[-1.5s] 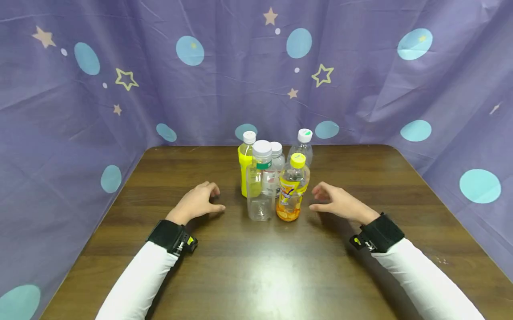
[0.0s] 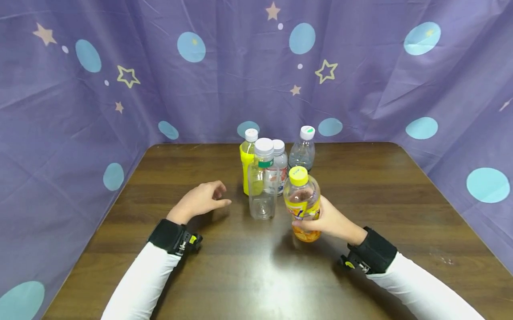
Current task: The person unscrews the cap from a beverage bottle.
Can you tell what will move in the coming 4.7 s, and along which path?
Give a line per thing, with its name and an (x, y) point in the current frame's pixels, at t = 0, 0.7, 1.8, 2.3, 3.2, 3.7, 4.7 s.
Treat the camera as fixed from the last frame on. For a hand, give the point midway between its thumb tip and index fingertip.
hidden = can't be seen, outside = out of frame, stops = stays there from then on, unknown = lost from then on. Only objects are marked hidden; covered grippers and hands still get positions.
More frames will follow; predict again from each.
bottle with yellow and orange label: (303, 206) (299, 223) (300, 222) (302, 227) (303, 224) stops
yellow bottle cap: (298, 175) (280, 201) (268, 200) (271, 213) (271, 214) (272, 204) (269, 211)
left hand: (232, 197) (292, 198) (273, 202) (280, 212) (283, 213) (280, 204) (279, 208)
right hand: (299, 213) (294, 227) (296, 227) (297, 236) (298, 231) (300, 224) (299, 228)

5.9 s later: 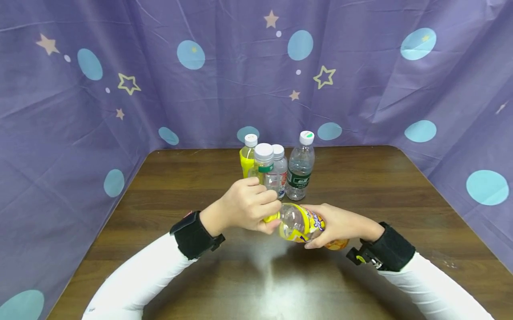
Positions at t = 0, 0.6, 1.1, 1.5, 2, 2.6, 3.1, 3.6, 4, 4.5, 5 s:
bottle with yellow and orange label: (309, 227) (310, 217) stops
yellow bottle cap: (272, 218) (273, 202) stops
left hand: (281, 213) (287, 203) (281, 210) (282, 210) (277, 207) (280, 206) (279, 207) (278, 206) (279, 208) stops
right hand: (304, 233) (306, 223) stops

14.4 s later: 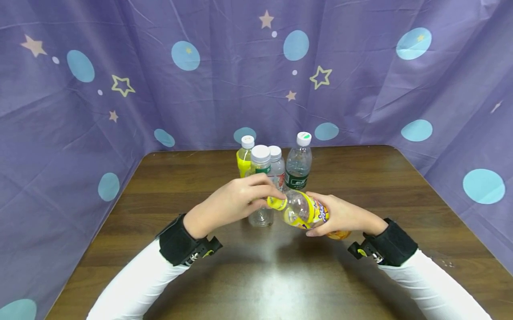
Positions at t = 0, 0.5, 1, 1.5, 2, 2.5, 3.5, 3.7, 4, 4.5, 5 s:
bottle with yellow and orange label: (313, 213) (313, 213) (311, 212) (312, 212) (311, 213) (310, 213) (337, 205) (363, 156) (372, 140) (367, 152) (366, 151)
yellow bottle cap: (276, 201) (276, 200) (274, 198) (262, 180) (191, 160) (194, 190) stops
left hand: (281, 204) (284, 205) (282, 202) (268, 178) (197, 158) (199, 191) (228, 215) (229, 213) (232, 213) stops
right hand: (308, 220) (309, 220) (307, 218) (308, 218) (307, 220) (307, 220) (335, 213) (356, 162) (368, 141) (367, 152) (374, 128)

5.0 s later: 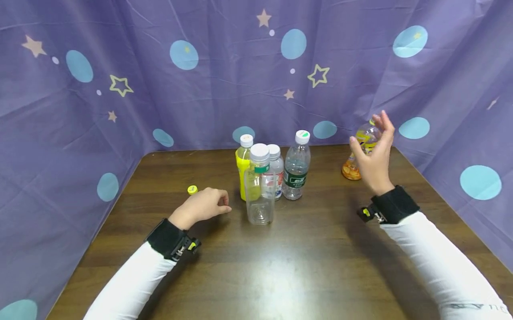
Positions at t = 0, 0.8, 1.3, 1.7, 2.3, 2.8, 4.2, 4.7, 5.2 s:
clear bottle with green neck label: (260, 188) (260, 188) (257, 188) (255, 189) (292, 194) (293, 207) stops
wide white bottle cap: (260, 152) (260, 152) (255, 151) (254, 152) (294, 151) (285, 167) hidden (269, 177) (266, 178)
left hand: (232, 210) (231, 214) (230, 214) (231, 215) (236, 214) (242, 215) (277, 166) (280, 181) (277, 182)
right hand: (372, 126) (289, 195) (264, 186) (261, 187) (293, 192) (296, 202) (291, 203) (296, 204) (295, 205)

